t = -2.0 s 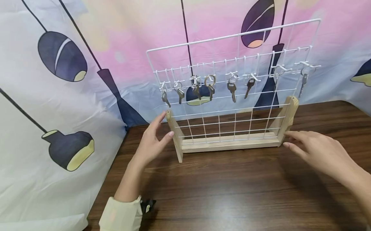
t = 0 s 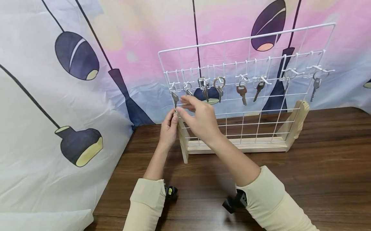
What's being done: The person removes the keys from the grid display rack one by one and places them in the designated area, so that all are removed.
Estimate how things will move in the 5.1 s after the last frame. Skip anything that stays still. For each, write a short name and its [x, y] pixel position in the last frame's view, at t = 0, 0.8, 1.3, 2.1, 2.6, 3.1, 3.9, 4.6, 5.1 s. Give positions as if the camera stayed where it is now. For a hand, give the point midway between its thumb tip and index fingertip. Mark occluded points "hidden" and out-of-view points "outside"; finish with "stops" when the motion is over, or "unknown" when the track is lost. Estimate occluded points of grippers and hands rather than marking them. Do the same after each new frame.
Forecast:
silver key on ring: [174, 98] [174, 98] [174, 98] [192, 134] [195, 152] [196, 170] [194, 173] stops
right hand: [174, 103] [168, 99] [169, 99] [187, 133] [190, 154] [191, 171] [192, 174] [192, 169] [187, 113]

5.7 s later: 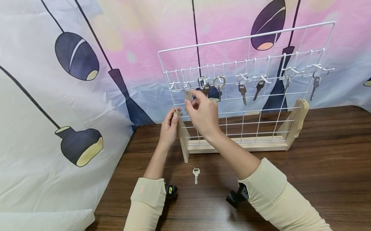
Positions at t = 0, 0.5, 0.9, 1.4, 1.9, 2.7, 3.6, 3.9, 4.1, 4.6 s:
silver key on ring: [189, 95] [188, 96] [193, 97] [198, 114] [201, 133] [205, 160] [205, 171] stops
right hand: [182, 96] [182, 97] [187, 99] [191, 117] [195, 137] [200, 164] [201, 173] stops

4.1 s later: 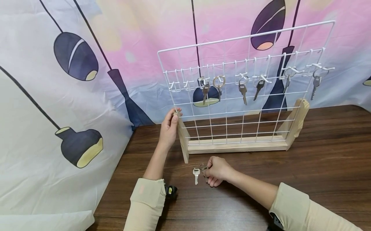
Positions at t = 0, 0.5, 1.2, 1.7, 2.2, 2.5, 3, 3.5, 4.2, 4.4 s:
silver key on ring: [206, 90] [206, 90] [206, 90] [206, 90] [206, 89] [206, 90] [206, 93] [209, 96] [217, 128] [217, 137]
right hand: [201, 173] [202, 172] [202, 124] [199, 95] [202, 90] [202, 92] [202, 95] [205, 98] [213, 129] [212, 137]

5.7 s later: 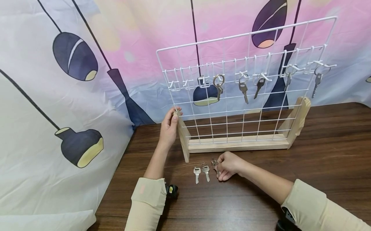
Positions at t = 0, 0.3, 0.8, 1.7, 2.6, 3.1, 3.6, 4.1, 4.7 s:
silver key on large ring: [220, 89] [220, 89] [220, 89] [220, 89] [219, 89] [225, 91] [230, 94] [234, 118] [230, 146]
right hand: [212, 170] [212, 170] [212, 170] [214, 130] [213, 91] [219, 93] [225, 97] [229, 121] [224, 150]

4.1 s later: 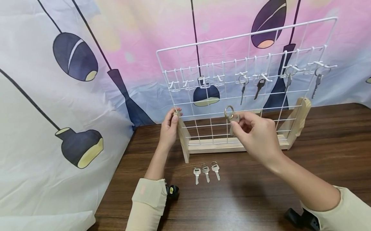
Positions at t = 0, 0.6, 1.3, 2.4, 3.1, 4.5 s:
silver key on large ring: [234, 118] [230, 147] [229, 163] [225, 168] stops
right hand: [229, 121] [224, 150] [223, 165] [221, 169] [221, 165] [240, 87]

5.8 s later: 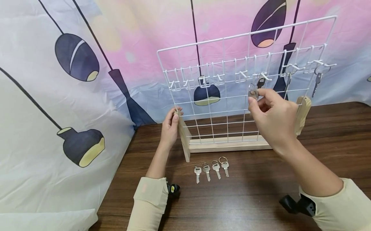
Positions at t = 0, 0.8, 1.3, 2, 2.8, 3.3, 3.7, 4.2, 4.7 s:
silver key on ring: [253, 94] [242, 124] [238, 139] [236, 156] [236, 165] stops
right hand: [248, 95] [238, 128] [235, 140] [230, 159] [232, 167] [232, 168] [239, 146] [255, 96] [258, 79]

